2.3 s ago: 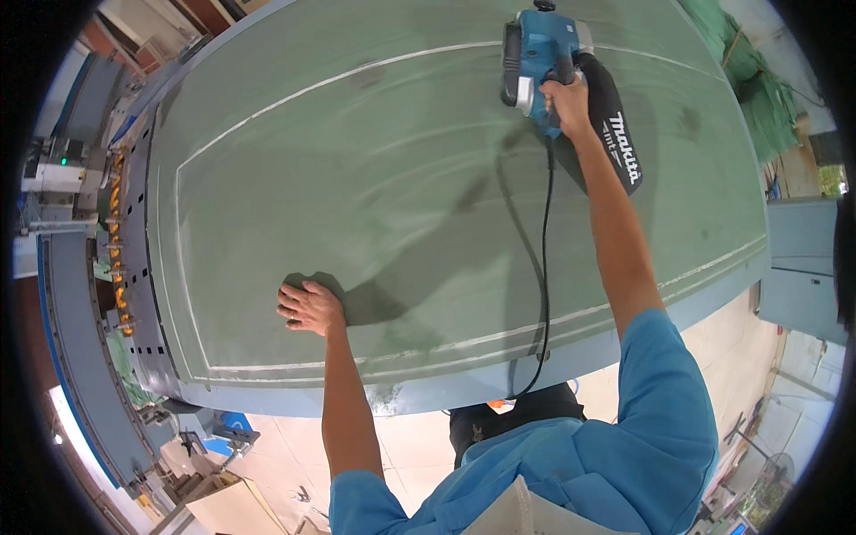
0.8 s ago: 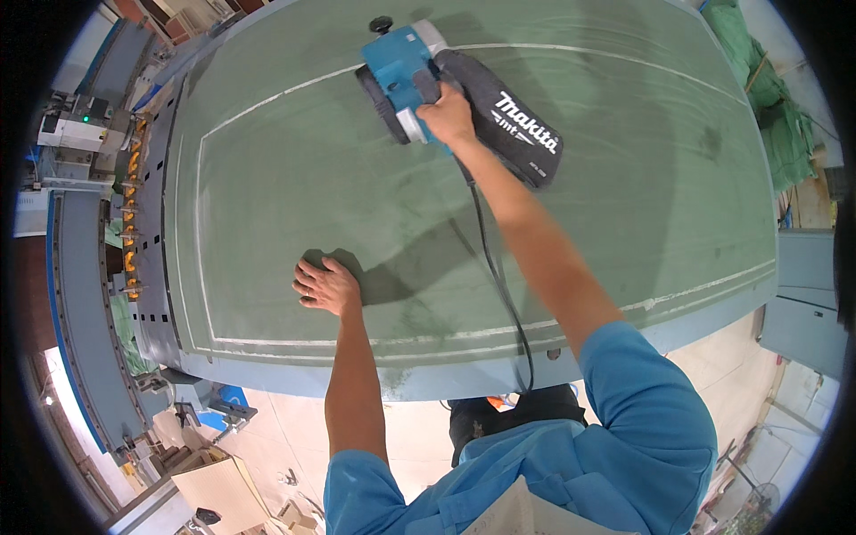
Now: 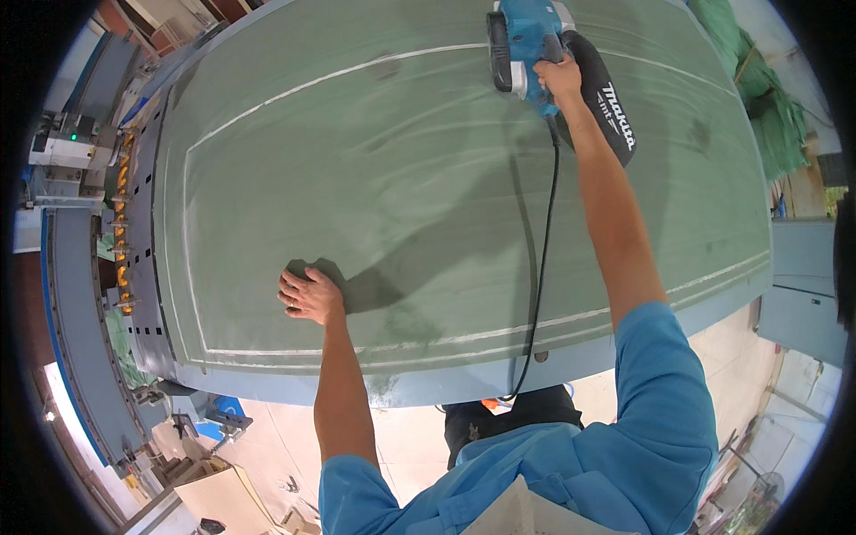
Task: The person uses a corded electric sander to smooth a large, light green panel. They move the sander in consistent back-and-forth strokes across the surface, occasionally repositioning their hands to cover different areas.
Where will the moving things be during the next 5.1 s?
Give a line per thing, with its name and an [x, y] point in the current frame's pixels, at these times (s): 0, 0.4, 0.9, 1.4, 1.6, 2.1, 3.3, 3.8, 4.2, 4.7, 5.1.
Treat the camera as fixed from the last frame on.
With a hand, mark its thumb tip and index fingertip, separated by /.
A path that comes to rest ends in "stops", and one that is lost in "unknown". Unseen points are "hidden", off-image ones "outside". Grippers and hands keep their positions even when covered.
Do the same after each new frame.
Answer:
blue Makita belt sander with black dust bag: [546, 48] [615, 62] [630, 103] [522, 109] [475, 114] [414, 165] [382, 329] [297, 343] [236, 379] [178, 380] [182, 377]
left hand: [308, 270]/[283, 273] [308, 271]/[283, 273] [309, 270]/[284, 271] [327, 269]/[299, 268] [323, 270]/[295, 269] [389, 458]/[385, 451] [349, 533]/[355, 529] [230, 484]/[226, 472] [180, 430]/[174, 409] [135, 320]/[133, 298] [148, 311]/[143, 291]
right hand: [536, 64]/[543, 60] [605, 76]/[613, 74] [620, 124]/[626, 118] [519, 132]/[530, 100] [482, 133]/[485, 118] [420, 190]/[416, 172] [385, 353]/[385, 331] [308, 375]/[308, 350] [255, 414]/[258, 389] [196, 424]/[192, 400] [195, 426]/[197, 403]

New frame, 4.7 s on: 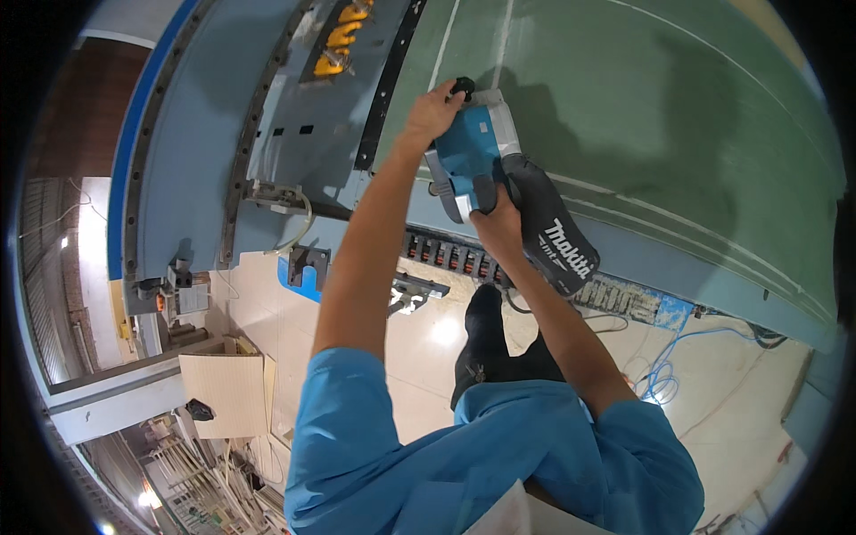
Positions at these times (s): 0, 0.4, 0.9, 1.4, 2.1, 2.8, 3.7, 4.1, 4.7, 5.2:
blue Makita belt sander with black dust bag: [479, 160] [468, 167] [497, 162] [650, 185] [771, 275] [655, 199] [454, 168] [587, 170] [762, 242] [756, 249]
left hand: [466, 87]/[453, 76] [463, 96]/[450, 84] [491, 95]/[476, 84] [655, 116]/[641, 101] [792, 232]/[788, 217] [674, 140]/[665, 120] [428, 103]/[419, 99] [566, 96]/[554, 90] [771, 185]/[762, 168] [776, 202]/[772, 186]
right hand: [476, 211]/[486, 185] [457, 219]/[473, 198] [487, 214]/[502, 195] [643, 233]/[654, 218] [757, 304]/[759, 293] [626, 251]/[636, 240] [469, 210]/[469, 181] [595, 223]/[596, 194] [755, 284]/[755, 271] [734, 282]/[736, 276]

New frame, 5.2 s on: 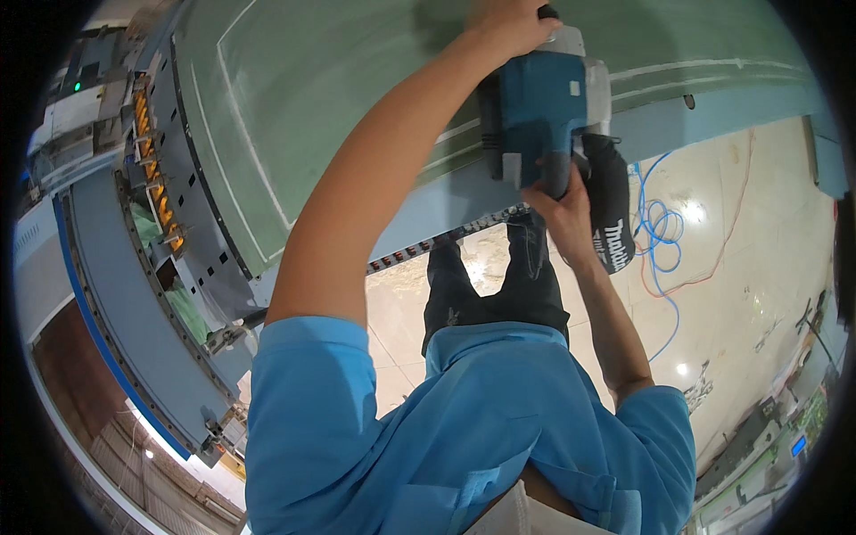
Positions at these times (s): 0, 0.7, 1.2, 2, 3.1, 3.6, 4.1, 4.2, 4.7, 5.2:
blue Makita belt sander with black dust bag: [554, 115] [300, 236] [292, 258] [601, 89] [322, 176] [252, 269] [256, 229] [267, 209] [404, 65] [610, 39]
left hand: [554, 20]/[539, 1] [264, 177]/[255, 163] [236, 224]/[231, 218] outside [289, 108]/[282, 95] [213, 243]/[206, 239] [216, 201]/[211, 198] [226, 176]/[219, 172] [376, 10]/[363, 5] outside
right hand: [530, 191]/[541, 172] [322, 294]/[321, 260] [320, 298]/[310, 276] [609, 158]/[608, 132] [329, 241]/[339, 210] [279, 305]/[271, 277] [278, 269]/[273, 244] [287, 255]/[285, 229] [424, 116]/[430, 91] [598, 78]/[601, 64]

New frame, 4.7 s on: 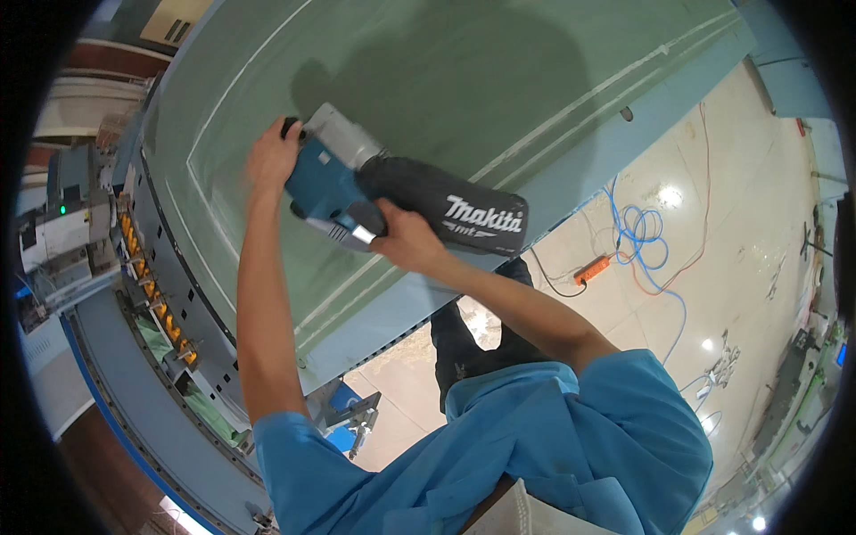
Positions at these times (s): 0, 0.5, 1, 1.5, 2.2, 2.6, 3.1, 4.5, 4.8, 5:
blue Makita belt sander with black dust bag: [342, 185] [556, 92] [484, 170] [295, 319] [248, 353] [253, 281] [353, 106] [256, 285] [233, 326] [219, 321]
left hand: [298, 124]/[284, 117] [535, 8]/[520, 5] [473, 72]/[460, 65] [250, 271]/[241, 255] [207, 334]/[201, 330] [208, 248]/[201, 241] [314, 51]/[303, 50] [215, 243]/[212, 237] [196, 306]/[193, 306] [186, 305]/[185, 305]
right hand: [376, 244]/[376, 210] [550, 154]/[551, 129] [463, 248]/[467, 216] [322, 372]/[321, 341] [276, 385]/[266, 362] [283, 322]/[277, 292] [378, 150]/[377, 125] [286, 325]/[278, 300] [257, 354]/[248, 334] [238, 345]/[230, 327]

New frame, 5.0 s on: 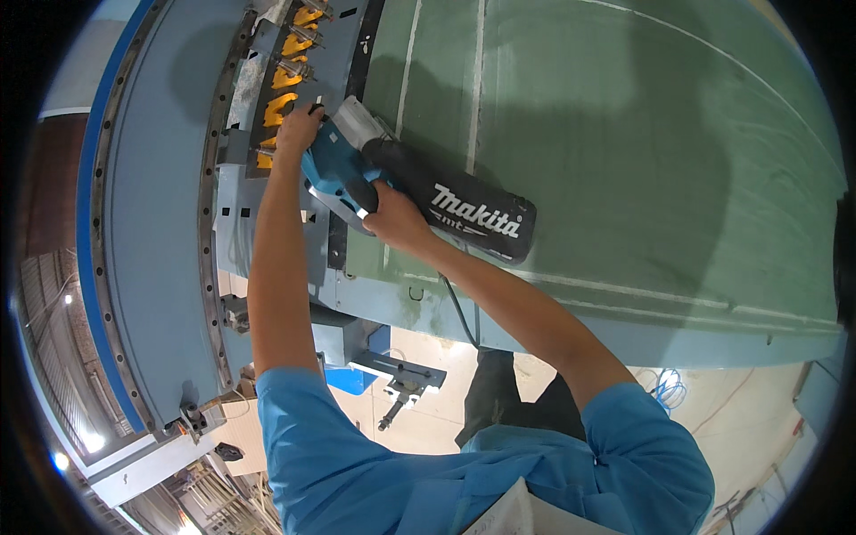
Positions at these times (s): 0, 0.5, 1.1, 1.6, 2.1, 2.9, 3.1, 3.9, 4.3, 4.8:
blue Makita belt sander with black dust bag: [353, 166] [451, 104] [594, 96] [692, 180] [492, 129] [311, 240] [302, 210] [320, 131] [359, 117] [380, 97]
left hand: [322, 108]/[314, 107] [420, 33]/[407, 30] [594, 26]/[576, 19] [707, 131]/[705, 118] [474, 53]/[471, 52] [267, 216]/[261, 217] [263, 215]/[259, 212] [339, 221]/[332, 222] [326, 219]/[319, 221] [326, 211]/[317, 207]
right hand: [370, 220]/[372, 189] [459, 161]/[465, 134] [577, 136]/[589, 121] [659, 208]/[666, 192] [460, 188]/[468, 163] [329, 268]/[325, 245] [324, 232]/[323, 215] [330, 156]/[339, 142] [365, 141]/[373, 127] [380, 122]/[391, 107]

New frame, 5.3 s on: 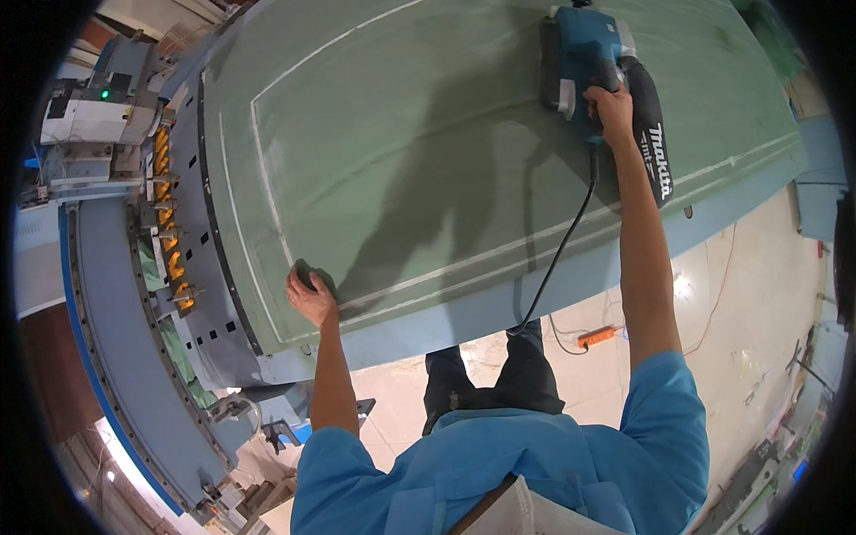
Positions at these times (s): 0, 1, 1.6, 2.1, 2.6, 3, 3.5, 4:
blue Makita belt sander with black dust bag: [597, 64] [388, 166] [258, 273] [279, 273] [282, 161] [303, 266] [339, 332] [264, 175]
left hand: [312, 272]/[293, 267] [332, 304]/[310, 300] [276, 356]/[268, 352] [221, 240]/[216, 233] [219, 154]/[209, 153] [235, 268]/[230, 263] [276, 347]/[264, 342] [264, 305]/[259, 310]
right hand: [588, 91]/[592, 88] [411, 210]/[411, 191] [285, 303]/[283, 280] [311, 301]/[302, 279] [300, 191]/[291, 180] [345, 282]/[332, 261] [387, 333]/[367, 319] [290, 188]/[285, 176]

